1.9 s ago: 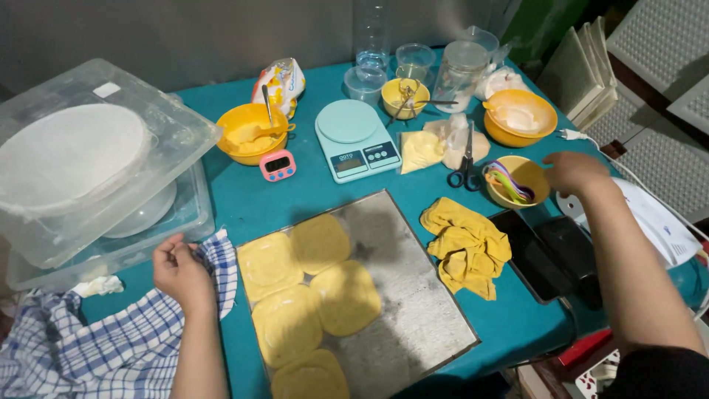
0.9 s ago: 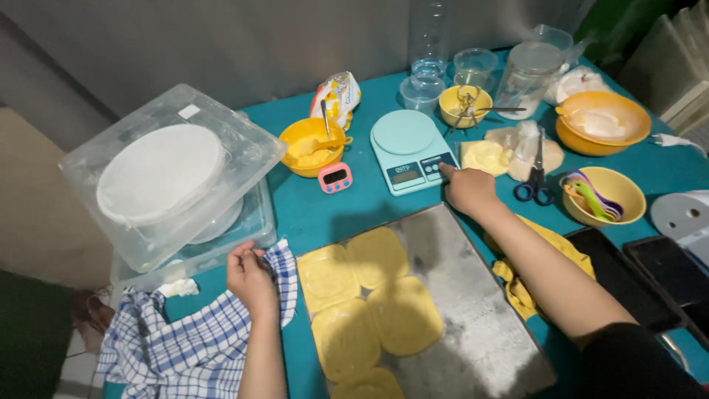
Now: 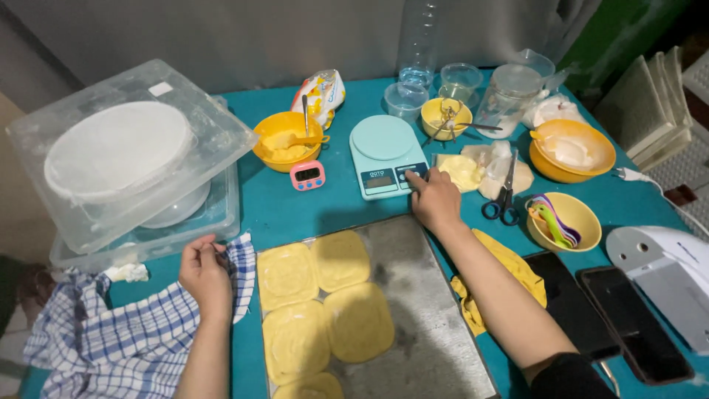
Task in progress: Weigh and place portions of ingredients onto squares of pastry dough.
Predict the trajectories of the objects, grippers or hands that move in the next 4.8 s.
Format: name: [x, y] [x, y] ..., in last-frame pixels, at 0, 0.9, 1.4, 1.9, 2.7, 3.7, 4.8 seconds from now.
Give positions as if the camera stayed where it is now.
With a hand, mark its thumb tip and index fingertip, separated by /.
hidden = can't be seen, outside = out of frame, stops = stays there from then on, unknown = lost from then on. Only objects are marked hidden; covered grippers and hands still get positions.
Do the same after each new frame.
left hand: [207, 244]/[213, 240] [228, 239]/[230, 234] [254, 354]/[246, 342] outside/[346, 354] outside/[344, 335] [357, 352]/[327, 292] [315, 321]/[279, 263]
right hand: [418, 194]/[408, 175] [417, 189]/[403, 176] [448, 307]/[428, 279] [406, 369]/[383, 349] [399, 346]/[377, 328] [383, 292]/[368, 279] [336, 265]/[316, 242]

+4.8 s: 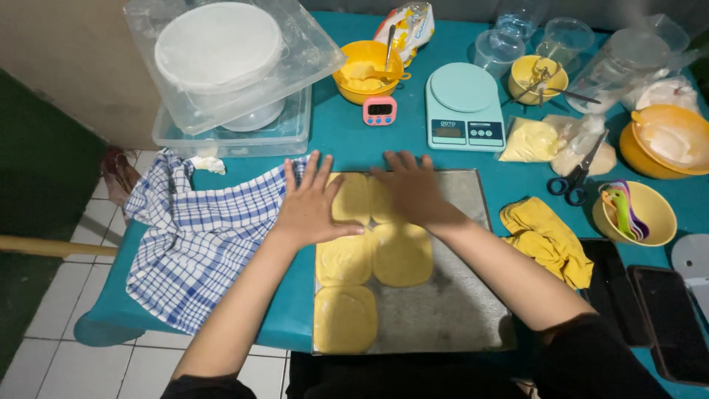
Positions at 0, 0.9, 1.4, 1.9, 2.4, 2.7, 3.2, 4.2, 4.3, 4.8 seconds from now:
left hand: [364, 234]/[339, 176] [348, 239]/[323, 186] [340, 263]/[319, 216] [347, 275]/[332, 219] [355, 279]/[340, 222] [360, 282]/[348, 221] [367, 324]/[363, 263] [354, 310]/[347, 236] [333, 285]/[327, 214] [302, 245]/[302, 192]
right hand: [388, 193]/[375, 168] [377, 206]/[361, 186] [387, 233]/[368, 216] [393, 243]/[370, 229] [407, 250]/[380, 231] [419, 257]/[390, 237] [415, 290]/[391, 276] [475, 263]/[461, 242] [501, 246]/[493, 224] [517, 222]/[512, 208]

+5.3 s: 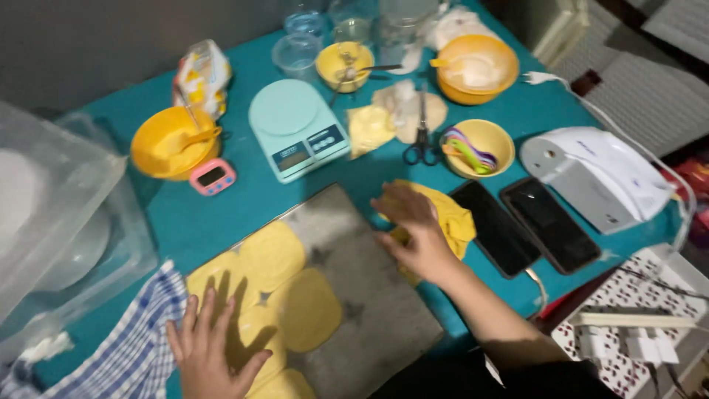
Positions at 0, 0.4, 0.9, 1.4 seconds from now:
left hand: [267, 351]/[228, 298] [299, 294]/[288, 288] [268, 283]/[255, 260] [210, 267]/[189, 259]
right hand: [381, 241]/[375, 205] [457, 173]/[471, 133] [408, 194]/[407, 174] [197, 195]/[193, 194]

